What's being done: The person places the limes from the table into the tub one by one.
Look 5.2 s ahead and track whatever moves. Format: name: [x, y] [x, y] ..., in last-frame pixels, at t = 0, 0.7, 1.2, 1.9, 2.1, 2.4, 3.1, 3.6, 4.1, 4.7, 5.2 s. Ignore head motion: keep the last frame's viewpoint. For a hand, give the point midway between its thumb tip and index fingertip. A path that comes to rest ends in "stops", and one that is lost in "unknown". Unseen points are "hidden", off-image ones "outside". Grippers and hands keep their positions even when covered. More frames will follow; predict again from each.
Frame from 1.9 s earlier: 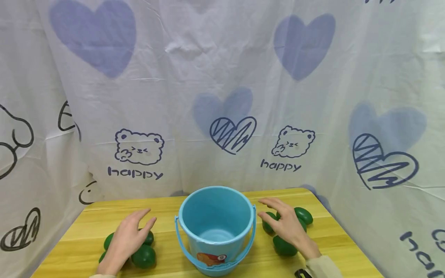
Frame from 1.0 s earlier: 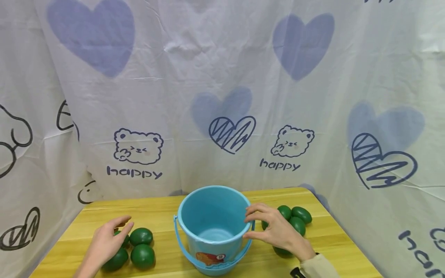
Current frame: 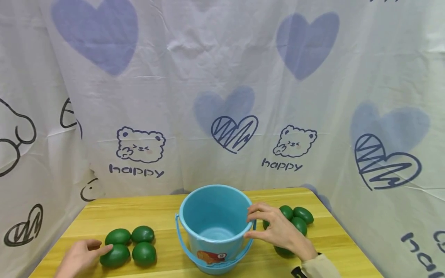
green lime: [115, 256] [117, 256] [117, 257] [110, 255] [107, 252] [109, 244] [119, 230] [136, 220] [155, 211] [172, 205] [182, 204]
left hand: [114, 241] [120, 249] [121, 248] [115, 246] [118, 242] [123, 234] [136, 219] [151, 207] [166, 201] [181, 196] [188, 197]

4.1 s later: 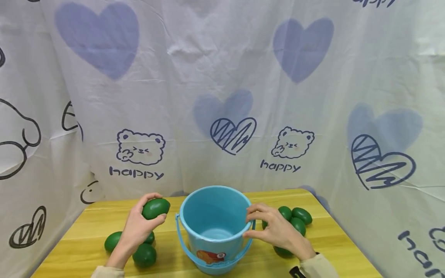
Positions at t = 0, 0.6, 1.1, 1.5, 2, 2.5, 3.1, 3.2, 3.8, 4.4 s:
green lime: [156, 208] [173, 202] [182, 201] [189, 204] [192, 205] [193, 206] [228, 232] stops
left hand: [166, 202] [181, 197] [188, 197] [194, 200] [196, 201] [196, 202] [196, 201] [196, 201] [192, 200] [178, 203]

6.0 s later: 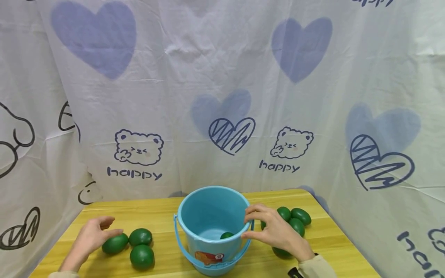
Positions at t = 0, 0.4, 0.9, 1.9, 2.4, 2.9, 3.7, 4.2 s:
green lime: [115, 244] [115, 244] [116, 243] [116, 242] [115, 242] [112, 238] [113, 225] [118, 218]
left hand: [125, 219] [118, 230] [120, 233] [123, 234] [124, 235] [124, 230] [128, 218] [132, 209]

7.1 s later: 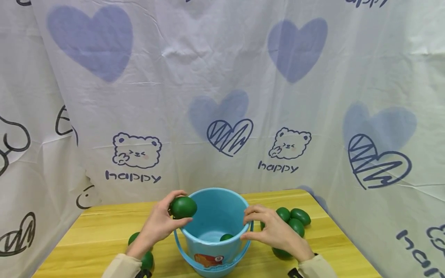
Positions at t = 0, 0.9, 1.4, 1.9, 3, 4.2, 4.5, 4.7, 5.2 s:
green lime: [183, 208] [188, 211] [189, 211] [213, 233] hidden hidden hidden hidden hidden
left hand: [190, 203] [195, 207] [196, 207] [195, 207] [180, 201] [152, 237] [150, 242] [150, 244] [148, 252]

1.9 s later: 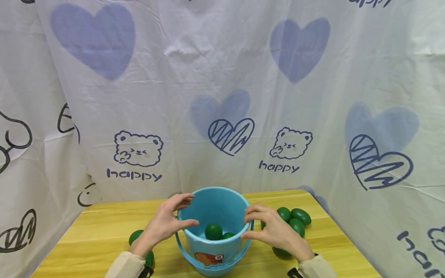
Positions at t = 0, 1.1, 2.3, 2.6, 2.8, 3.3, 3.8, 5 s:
green lime: [148, 259] [148, 259] [148, 259] [148, 259] [148, 259] [143, 260] [143, 263] [146, 226]
left hand: [196, 205] [181, 200] [153, 235] [151, 240] [151, 242] [149, 250] [149, 257] [158, 221]

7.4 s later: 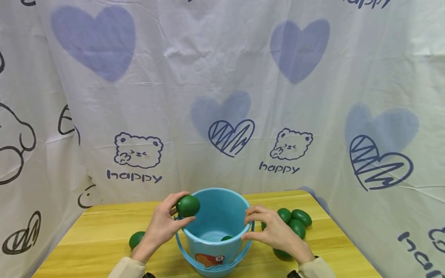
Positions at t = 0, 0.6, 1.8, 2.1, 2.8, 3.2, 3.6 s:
green lime: [188, 206] [190, 208] [215, 235] stops
left hand: [193, 203] [195, 204] [196, 206] [191, 205] [180, 204] [171, 204] [162, 207]

